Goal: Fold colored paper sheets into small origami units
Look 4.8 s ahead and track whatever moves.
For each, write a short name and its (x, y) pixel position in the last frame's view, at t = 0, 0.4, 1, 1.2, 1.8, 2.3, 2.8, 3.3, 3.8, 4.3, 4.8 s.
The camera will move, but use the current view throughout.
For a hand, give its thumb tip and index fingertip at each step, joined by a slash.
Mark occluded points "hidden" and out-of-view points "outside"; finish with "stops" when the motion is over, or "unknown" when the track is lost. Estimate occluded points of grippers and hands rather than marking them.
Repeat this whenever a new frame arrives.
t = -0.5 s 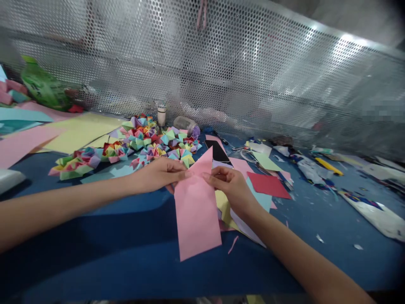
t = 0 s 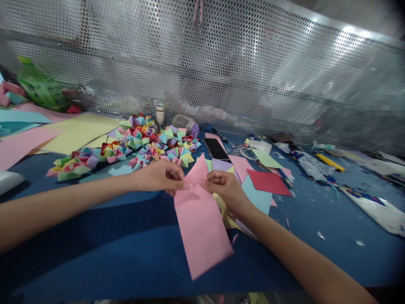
pink paper sheet: (201, 221) (202, 238) (195, 207) (196, 202) (189, 206) (186, 210) (189, 219) (190, 235) (187, 245) (191, 234) (186, 182)
left hand: (191, 186)/(182, 188) (191, 178)/(184, 183) (193, 183)/(190, 184) (192, 179)/(191, 177) (182, 179)/(182, 174) (175, 182)/(178, 178) (187, 192)/(185, 191) (187, 198)/(185, 200) (185, 202)/(180, 209) (186, 200)/(175, 205) (177, 185)/(165, 196)
right hand: (198, 184)/(206, 184) (192, 197)/(199, 197) (202, 176)/(209, 179) (205, 171)/(211, 175) (200, 181)/(204, 180) (200, 184)/(198, 181) (204, 187)/(196, 179) (192, 198)/(195, 182) (189, 199)/(188, 188) (195, 191)/(196, 181) (194, 191)/(194, 192)

